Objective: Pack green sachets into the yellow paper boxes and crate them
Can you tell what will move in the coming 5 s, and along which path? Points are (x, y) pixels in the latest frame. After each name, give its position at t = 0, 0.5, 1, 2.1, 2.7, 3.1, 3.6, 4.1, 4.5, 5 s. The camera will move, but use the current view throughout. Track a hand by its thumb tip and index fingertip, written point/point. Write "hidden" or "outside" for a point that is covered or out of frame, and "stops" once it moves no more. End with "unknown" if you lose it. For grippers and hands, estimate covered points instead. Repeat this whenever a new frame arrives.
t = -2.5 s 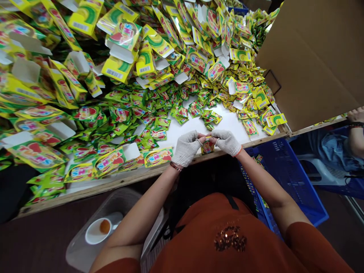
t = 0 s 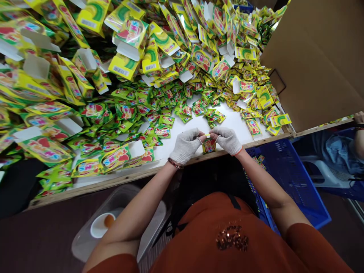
yellow paper box: (209, 144) (210, 147) (264, 156) hidden hidden hidden hidden hidden hidden hidden
yellow paper box: (117, 157) (117, 157) hidden (202, 143) (202, 146) (201, 147) (213, 142) hidden hidden hidden
yellow paper box: hidden hidden hidden (137, 158) (137, 158) (137, 158) (137, 158) (170, 140) (201, 142) (202, 145)
left hand: (206, 136)/(205, 138) (204, 148)/(211, 144) unknown
right hand: (210, 135)/(209, 138) (218, 145)/(209, 144) (276, 124)/(281, 138) (206, 135)/(203, 129) (204, 137)/(203, 140) (206, 139)/(203, 143) (223, 135)/(217, 136) (220, 139)/(223, 141) (205, 139)/(206, 133) (206, 136)/(204, 135)

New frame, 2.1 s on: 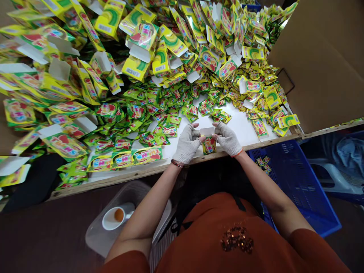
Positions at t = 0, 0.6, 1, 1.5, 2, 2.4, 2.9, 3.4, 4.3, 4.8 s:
yellow paper box: (209, 143) (209, 145) (208, 147) (220, 141) hidden hidden hidden hidden hidden hidden
yellow paper box: (147, 155) (147, 155) (147, 155) (147, 155) (178, 138) (207, 141) (208, 145) (208, 146) (219, 142) hidden
yellow paper box: (122, 159) (122, 159) (122, 159) (122, 159) (122, 159) (122, 159) (122, 159) (122, 159) (122, 159) (149, 150)
left hand: (206, 137)/(202, 128) (205, 137)/(204, 140) (205, 141)/(205, 143) (191, 145)/(193, 134) (177, 140)/(177, 136) (206, 142)/(203, 132) (205, 138)/(204, 135) (204, 139)/(205, 142) (192, 147)/(196, 138) (153, 150)/(156, 147)
right hand: (212, 135)/(209, 128) (211, 137)/(210, 140) (213, 138)/(210, 142) (229, 135)/(224, 135) (227, 139)/(229, 141) (212, 139)/(212, 132) (212, 136)/(210, 134) (212, 138)/(209, 141) (230, 139)/(221, 133) (250, 145)/(248, 148)

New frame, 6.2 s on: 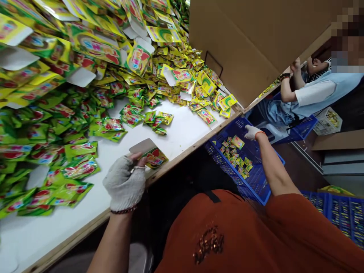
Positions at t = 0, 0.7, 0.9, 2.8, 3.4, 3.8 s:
yellow paper box: outside outside outside outside (142, 164) (146, 162)
left hand: (144, 157)/(139, 153) (147, 155)/(145, 152) (148, 153)/(137, 142) outside (139, 161)/(130, 155) (137, 156)/(128, 147)
right hand: (243, 134)/(243, 129) (159, 149)/(154, 148) (158, 147)/(154, 142) (186, 152)/(186, 155) (145, 156)/(149, 147) (145, 150)/(152, 151)

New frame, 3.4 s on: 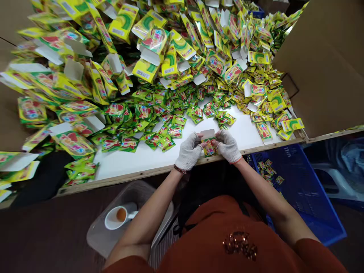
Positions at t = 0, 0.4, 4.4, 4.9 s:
left hand: (207, 143)/(202, 136) (208, 139)/(204, 130) (210, 145)/(208, 141) (213, 147)/(211, 140)

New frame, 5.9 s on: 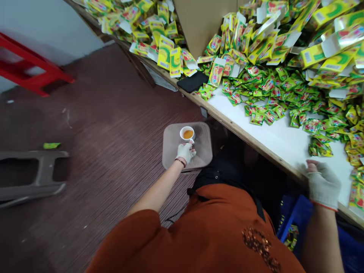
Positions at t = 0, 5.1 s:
right hand: (312, 165)/(309, 162) (311, 130)/(317, 121)

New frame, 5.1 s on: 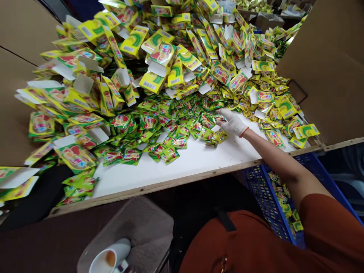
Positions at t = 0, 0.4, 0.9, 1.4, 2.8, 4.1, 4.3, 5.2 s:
yellow paper box: (152, 82) (152, 82) (152, 82) hidden (207, 124) (206, 130) stops
right hand: (218, 122)/(216, 112) (222, 122)/(223, 112) (236, 122)/(234, 118) (228, 126)/(224, 123) (236, 125)/(234, 122) (224, 151)/(224, 152) (221, 157)/(220, 154) (234, 160)/(228, 158)

